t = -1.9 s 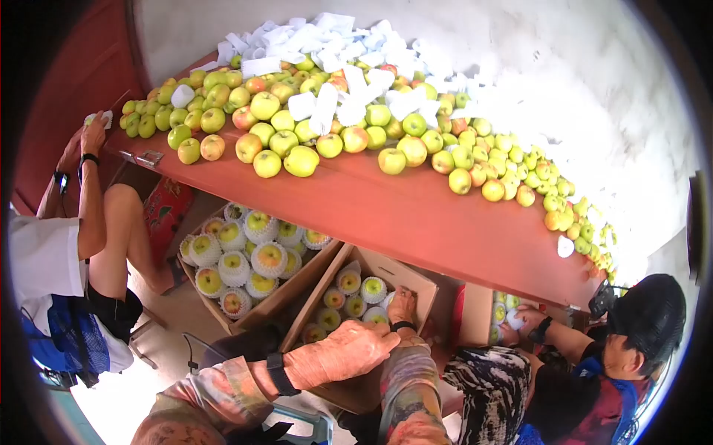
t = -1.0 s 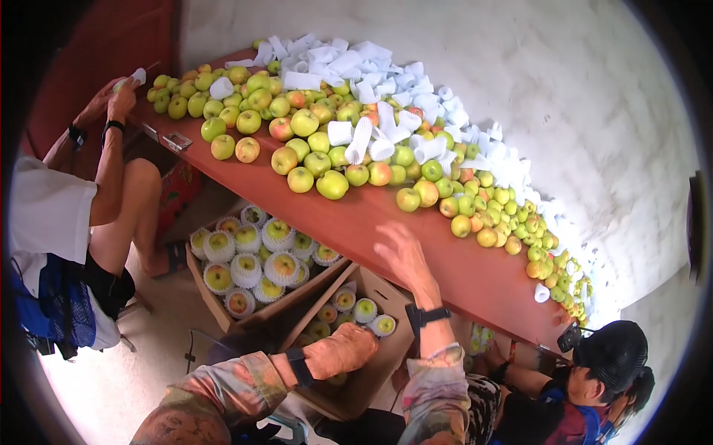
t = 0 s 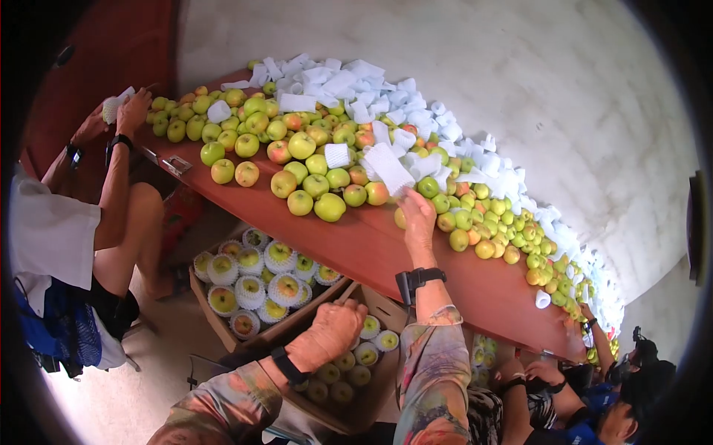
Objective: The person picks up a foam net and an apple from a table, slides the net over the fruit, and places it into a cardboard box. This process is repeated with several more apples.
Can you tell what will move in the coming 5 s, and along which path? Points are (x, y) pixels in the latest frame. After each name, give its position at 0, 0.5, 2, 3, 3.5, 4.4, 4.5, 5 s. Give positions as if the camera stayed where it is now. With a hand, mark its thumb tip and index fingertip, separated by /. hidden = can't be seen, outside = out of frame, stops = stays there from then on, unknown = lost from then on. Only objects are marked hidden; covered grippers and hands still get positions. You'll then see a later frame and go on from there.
yellow-green apple: (330, 207) (330, 207) hidden (431, 291) (431, 336) (430, 324) (428, 324) (421, 321)
white foam net sleeve: (389, 169) (393, 219) (333, 213) (361, 250) (388, 284) (429, 293) (428, 292) (410, 303)
left hand: (355, 321)/(355, 317) (345, 280)/(329, 243) (311, 223)/(314, 210) (333, 248)/(339, 238) (368, 268)/(372, 265) (426, 311)/(424, 293) (421, 303)/(420, 289) (395, 307)/(417, 293)
right hand: (407, 198)/(403, 188) (422, 231)/(420, 226) (321, 202)/(328, 197) (441, 305)/(431, 275) (446, 361)/(451, 298) (443, 340)/(440, 303) (440, 339)/(436, 300) (431, 336)/(432, 299)

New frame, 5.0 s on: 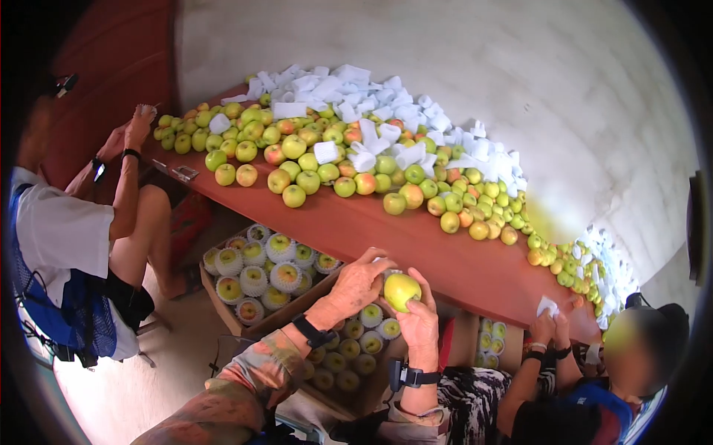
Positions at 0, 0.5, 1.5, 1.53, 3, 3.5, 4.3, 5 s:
yellow-green apple: (401, 291) (443, 288) (398, 288) (398, 288) (413, 304) (409, 311) (413, 298) (402, 311)
white foam net sleeve: (389, 274) (384, 273) (385, 303) (386, 302) (398, 308) (406, 300) (414, 288) (392, 320)
left hand: (376, 278)/(394, 264) (381, 265)/(380, 258) (385, 269)/(386, 275) (386, 270)/(387, 276) (400, 284)/(401, 288) (401, 290)/(400, 287) (419, 296)/(412, 287) (386, 298)/(404, 293)
right hand: (409, 303)/(411, 270) (448, 302)/(446, 270) (404, 299)/(409, 274) (404, 300)/(409, 274) (418, 309)/(418, 288) (408, 318)/(417, 289) (405, 309)/(424, 280) (403, 315)/(405, 293)

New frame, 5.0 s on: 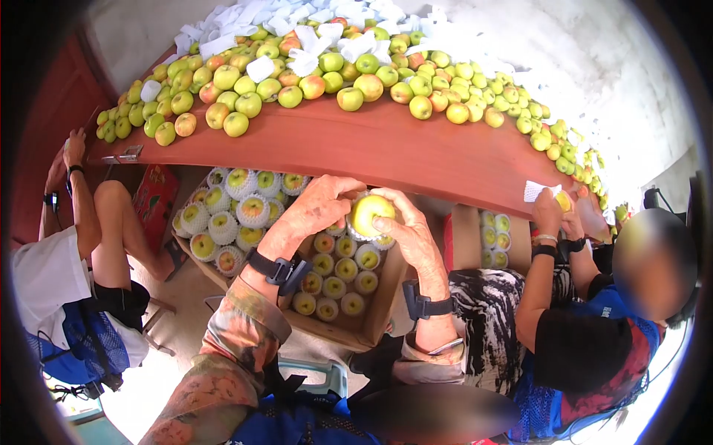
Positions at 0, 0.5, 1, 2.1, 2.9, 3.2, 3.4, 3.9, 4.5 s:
yellow-green apple: (372, 216) (369, 222) (366, 220) (384, 203) (387, 210) (389, 209) (388, 208) (396, 198) (380, 208)
white foam net sleeve: (363, 229) (363, 237) (363, 237) (384, 201) (388, 207) (389, 204) (389, 203) (395, 199) (380, 212)
left hand: (349, 203)/(372, 193) (351, 200)/(348, 197) (350, 195)/(347, 195) (387, 201)/(382, 189) (391, 211)/(389, 188) (398, 208)/(390, 190) (397, 206)/(388, 190) (383, 188)/(389, 187) (353, 196)/(359, 191)
right hand: (373, 221)/(373, 193) (371, 225)/(369, 200) (365, 224)/(369, 203) (390, 208)/(389, 183) (387, 224)/(394, 190) (387, 224)/(395, 187) (388, 223)/(395, 188) (381, 218)/(409, 175) (375, 233)/(384, 186)

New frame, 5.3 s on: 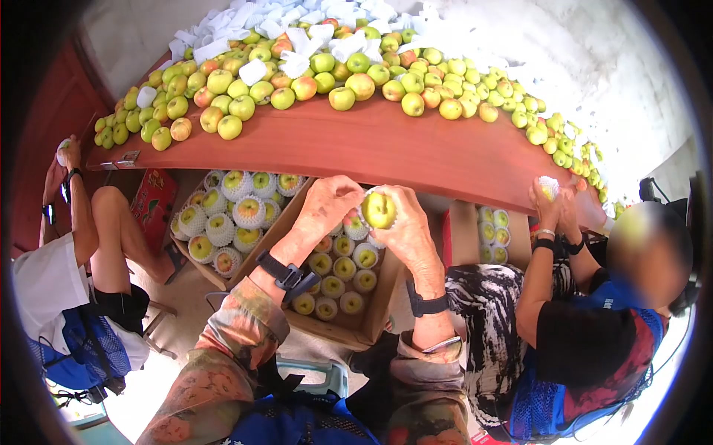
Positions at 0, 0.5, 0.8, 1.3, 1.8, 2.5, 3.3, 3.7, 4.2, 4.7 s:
yellow-green apple: (380, 209) (380, 194) (384, 195) (376, 199) (370, 181) (373, 188) (379, 205) (385, 219) stops
white foam net sleeve: (380, 210) (380, 193) (384, 194) (376, 196) (370, 180) (373, 186) (389, 196) (391, 212) stops
left hand: (364, 193)/(361, 193) (374, 182)/(376, 183) (378, 183)/(384, 179) (376, 186)/(381, 181) (367, 170)/(369, 164) (378, 185)/(367, 173) (373, 234)/(390, 174) (383, 248)/(401, 193) (381, 250)/(400, 195) (381, 231)/(396, 190)
right hand: (375, 229)/(379, 193) (373, 221)/(407, 165) (377, 222)/(394, 174) (373, 221)/(390, 174) (391, 190)/(397, 186) (395, 199)/(396, 199) (443, 184)/(442, 166) (414, 201)/(427, 199) (413, 202)/(413, 190) (405, 217)/(405, 188)

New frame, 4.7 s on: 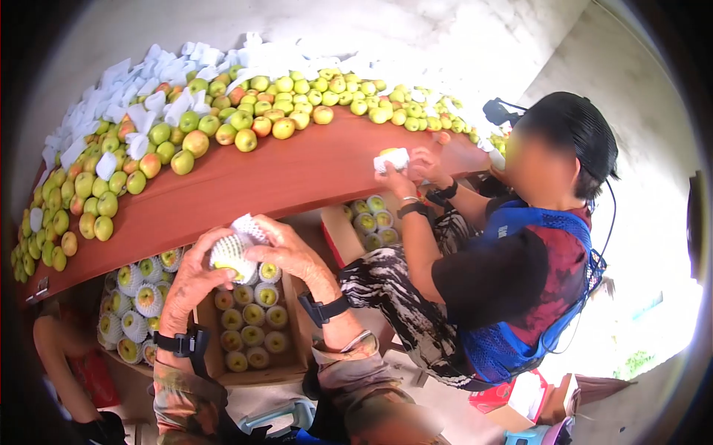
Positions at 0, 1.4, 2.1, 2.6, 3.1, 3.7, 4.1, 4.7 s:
yellow-green apple: (233, 259) (228, 274) (235, 250) (237, 239) (234, 226) (231, 217) (223, 239) (204, 227)
white foam net sleeve: (236, 251) (227, 268) (232, 249) (233, 237) (230, 227) (227, 217) (222, 237) (204, 227)
left hand: (234, 275)/(232, 234) (211, 240)/(208, 242) (206, 244)/(209, 232) (213, 245)/(212, 222) (206, 233)/(203, 214) (208, 225)/(215, 216) (224, 234)/(219, 219) (195, 217)/(198, 209)
right hand: (246, 254)/(241, 228) (239, 279)/(220, 246) (240, 255)/(230, 222) (244, 247)/(233, 207) (244, 232)/(229, 200) (239, 221)/(234, 195) (230, 243)/(225, 213) (245, 227)/(246, 196)

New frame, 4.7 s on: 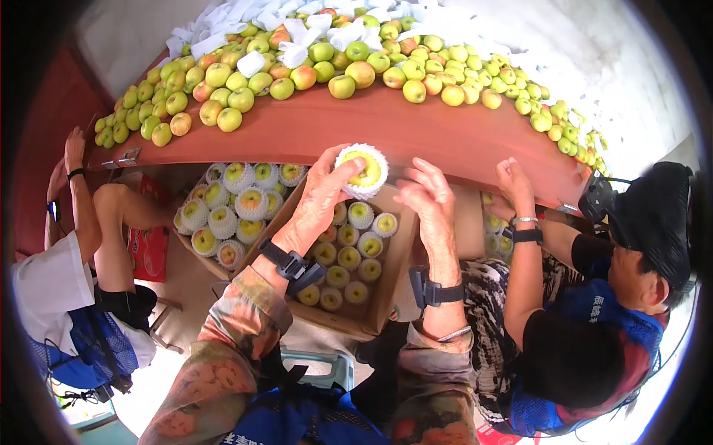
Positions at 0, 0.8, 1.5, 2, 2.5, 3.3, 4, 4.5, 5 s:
yellow-green apple: (361, 171) (366, 187) (371, 183) (392, 193) (379, 230) (375, 253) (369, 243) stops
white foam net sleeve: (361, 171) (366, 187) (369, 182) (389, 194) (376, 231) (371, 252) (367, 243) stops
left hand: (357, 159)/(359, 149) (370, 178)/(365, 169) (373, 176)/(369, 165) (332, 147)/(326, 142) (293, 140)/(301, 138) (289, 164)/(306, 161) (318, 157)/(327, 158) (322, 163)/(328, 163) (323, 171)/(326, 165)
right hand: (404, 190)/(417, 158) (389, 183)/(391, 162) (355, 202)/(381, 161) (376, 209)/(398, 179) (369, 241)/(391, 220) (366, 259)/(388, 249) (372, 248)/(380, 240) (374, 243)/(376, 242) (369, 251)/(377, 240)

